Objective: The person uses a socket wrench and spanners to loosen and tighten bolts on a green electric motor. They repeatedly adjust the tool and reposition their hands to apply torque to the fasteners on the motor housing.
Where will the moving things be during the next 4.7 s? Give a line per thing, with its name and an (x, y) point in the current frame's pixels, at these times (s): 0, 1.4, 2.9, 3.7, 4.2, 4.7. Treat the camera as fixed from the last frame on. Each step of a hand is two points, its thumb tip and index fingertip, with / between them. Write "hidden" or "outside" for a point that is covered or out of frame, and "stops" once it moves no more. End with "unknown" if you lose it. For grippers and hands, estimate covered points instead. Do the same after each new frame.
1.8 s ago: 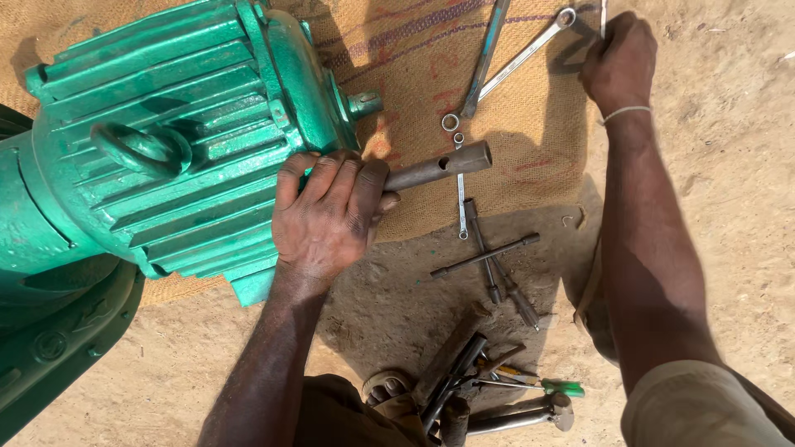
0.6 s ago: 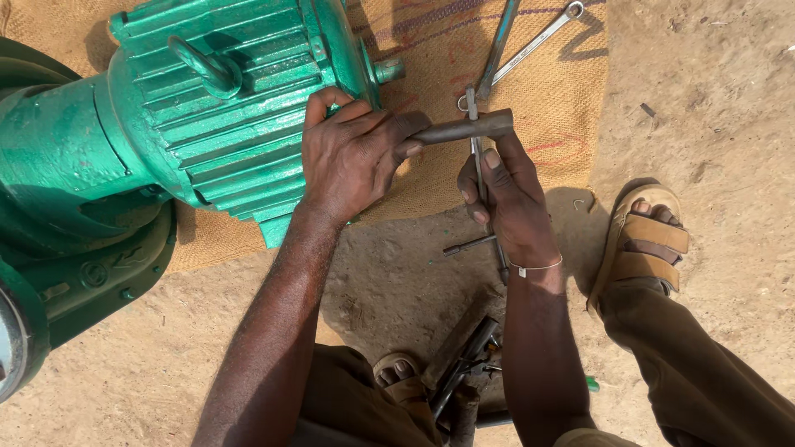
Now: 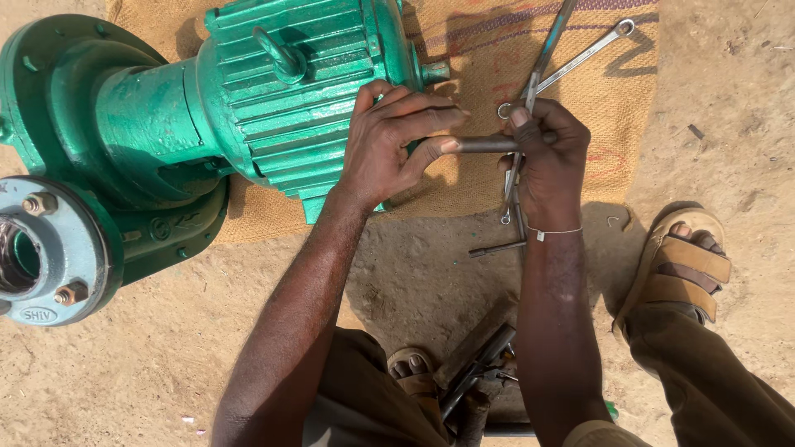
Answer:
rusty tubular socket wrench: (470, 145) (461, 136) (458, 140) (462, 135) (448, 136) (475, 131)
thin steel rod: (519, 143) (499, 133) (496, 121) (505, 122) (506, 124) (524, 121)
left hand: (457, 137)/(459, 114) (362, 86)/(357, 91) (459, 149)/(505, 144) (474, 124)/(513, 124) (443, 83)/(475, 107) (448, 88)/(472, 108)
right hand: (521, 111)/(518, 111) (486, 105)/(490, 113) (482, 78)/(502, 112) (485, 86)/(508, 116) (476, 159)/(504, 134) (501, 105)/(497, 95)

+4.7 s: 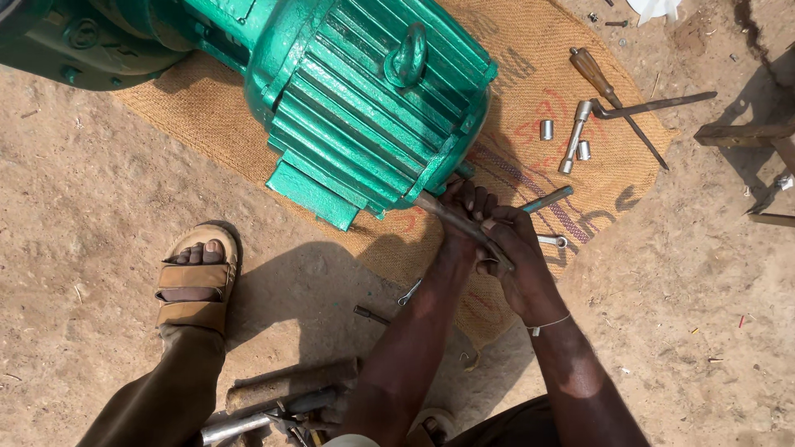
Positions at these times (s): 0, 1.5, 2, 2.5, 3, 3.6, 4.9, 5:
rusty tubular socket wrench: (460, 223) (414, 194) (431, 214) (450, 218) (426, 206) (422, 194) (449, 225) (447, 224)
thin steel rod: (491, 245) hidden (460, 209) (479, 230) (440, 235) hidden (474, 239) (470, 243)
left hand: (458, 171)/(464, 201) (467, 227)/(444, 224) (436, 231)/(429, 223) (487, 198)/(463, 209) (432, 256)/(415, 223) (483, 223)/(473, 206) (480, 162)/(509, 167) (480, 156)/(504, 161)
right hand: (494, 226)/(492, 214) (451, 174)/(441, 177) (453, 202)/(480, 185) (527, 230)/(497, 231) (455, 211)/(440, 219) (473, 156)/(459, 167) (513, 228)/(506, 227) (495, 224)/(475, 228)

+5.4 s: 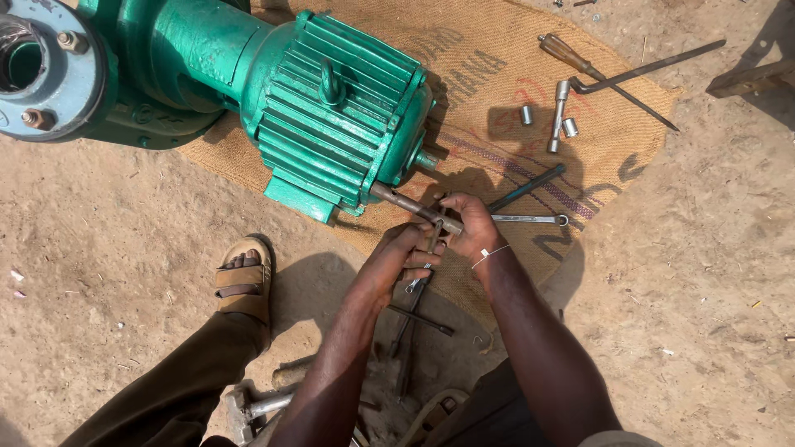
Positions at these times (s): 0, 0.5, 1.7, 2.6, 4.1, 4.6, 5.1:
rusty tubular socket wrench: (417, 209) (411, 204) (412, 194) (421, 209) (418, 193) (424, 207) (436, 205)
thin steel rod: (437, 232) (443, 223) (439, 210) (446, 214) (452, 189) (458, 224) (455, 229)
left hand: (417, 231)/(431, 232) (427, 192)/(453, 200) (408, 210)/(408, 215) (420, 181)/(440, 193) (416, 205)/(432, 212) (468, 159)/(496, 178) (410, 219)/(435, 223)
right hand: (443, 197)/(438, 195) (419, 221)/(443, 205) (432, 187)/(433, 180) (445, 200)/(442, 191) (437, 191)/(434, 175) (476, 221)/(469, 211) (455, 202)/(448, 194)

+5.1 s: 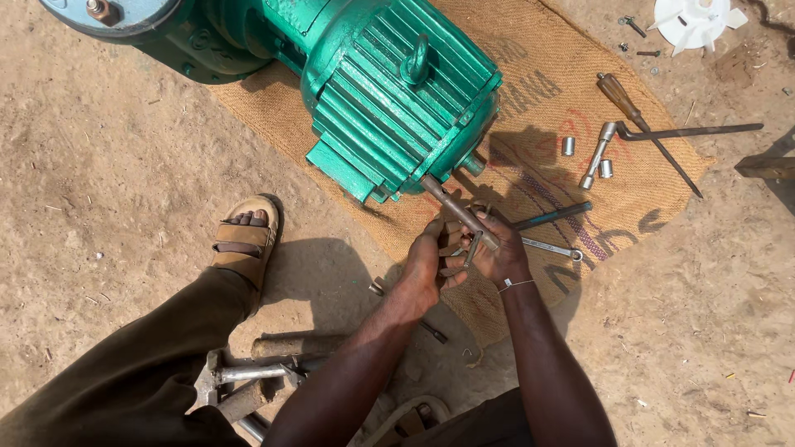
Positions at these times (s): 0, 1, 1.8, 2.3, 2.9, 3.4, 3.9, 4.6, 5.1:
rusty tubular socket wrench: (461, 212) (466, 210) (455, 203) (457, 210) (441, 199) (458, 208) (451, 204) (441, 190) (442, 200)
thin steel rod: (476, 241) (487, 242) (481, 235) (477, 231) (482, 224) (488, 217) (470, 232) hidden hidden
left hand: (435, 220)/(458, 230) (510, 158)/(520, 159) (455, 198)/(472, 195) (497, 156)/(520, 172) (447, 200)/(456, 229) (496, 154)/(529, 167) (437, 196)/(469, 215) (493, 149)/(516, 167) (465, 201)/(469, 216)
right hand: (482, 214)/(475, 205) (496, 201)/(487, 204) (496, 201)/(496, 194) (521, 210)/(512, 214) (471, 175)/(474, 179) (474, 282)/(466, 258) (476, 180)/(473, 196) (465, 246)/(448, 228) (472, 208)/(469, 191)

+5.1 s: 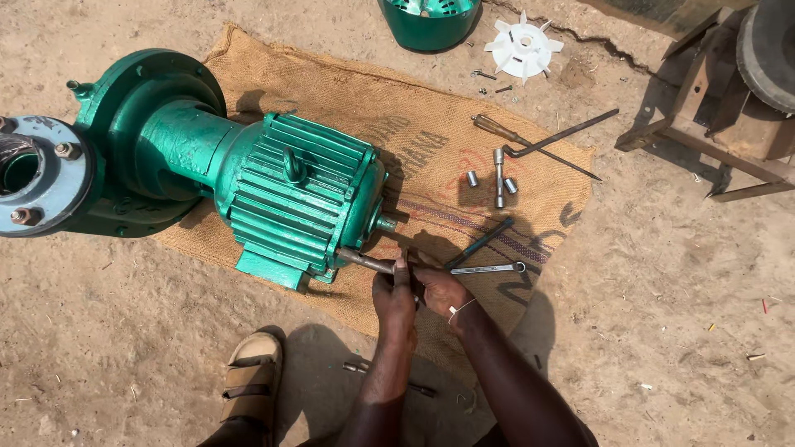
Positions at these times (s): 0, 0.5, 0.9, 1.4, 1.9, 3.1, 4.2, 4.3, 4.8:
rusty tubular socket wrench: (376, 264) (386, 267) (396, 270) (378, 261) (383, 270) (394, 266) (378, 269) stops
thin steel rod: hidden (418, 272) (421, 283) (418, 277) (413, 270) (419, 275) (405, 283) (406, 285) (399, 290)
left hand: (394, 259)/(406, 270) (401, 244)/(423, 243) (410, 218)/(422, 220) (391, 273)/(413, 282) (404, 218)/(423, 206) (407, 213)/(419, 201) (396, 240)/(417, 228) (409, 224)/(439, 211) (368, 241)/(389, 255)
right hand: (404, 262)/(399, 248) (398, 293)/(402, 274) (434, 252)/(433, 248) (394, 235)/(401, 245) (423, 326)/(407, 307) (395, 350)/(396, 329) (379, 336)/(392, 303) (373, 365)/(386, 315) (402, 240)/(395, 249)

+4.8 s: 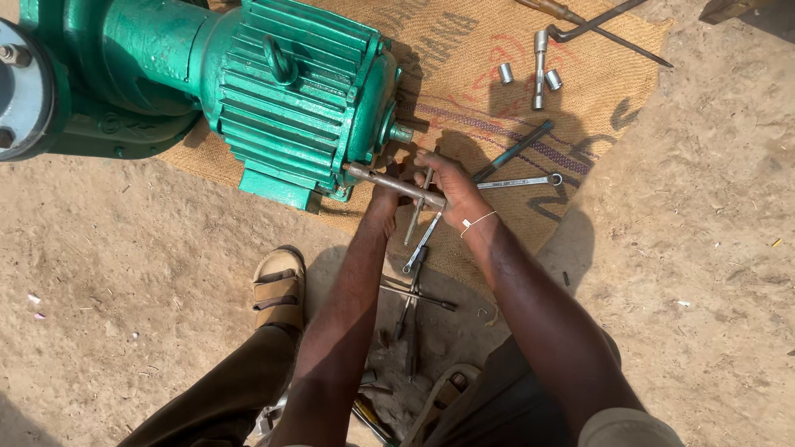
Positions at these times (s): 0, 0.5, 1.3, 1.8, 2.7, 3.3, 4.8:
thin steel rod: (419, 205) (426, 195) (425, 190) (427, 188) (427, 188) (426, 188) (416, 182)
left hand: (383, 152)/(408, 167) (411, 136)/(422, 113) (394, 207)/(420, 201) (439, 118)/(477, 95) (411, 135)/(428, 122) (419, 106)/(425, 100) (415, 200)/(419, 201)
right hand: (420, 149)/(413, 160) (399, 229)/(412, 209) (405, 142)/(414, 149) (412, 274)/(407, 246) (418, 206)/(421, 192) (426, 144)/(421, 148) (416, 146)/(413, 128)

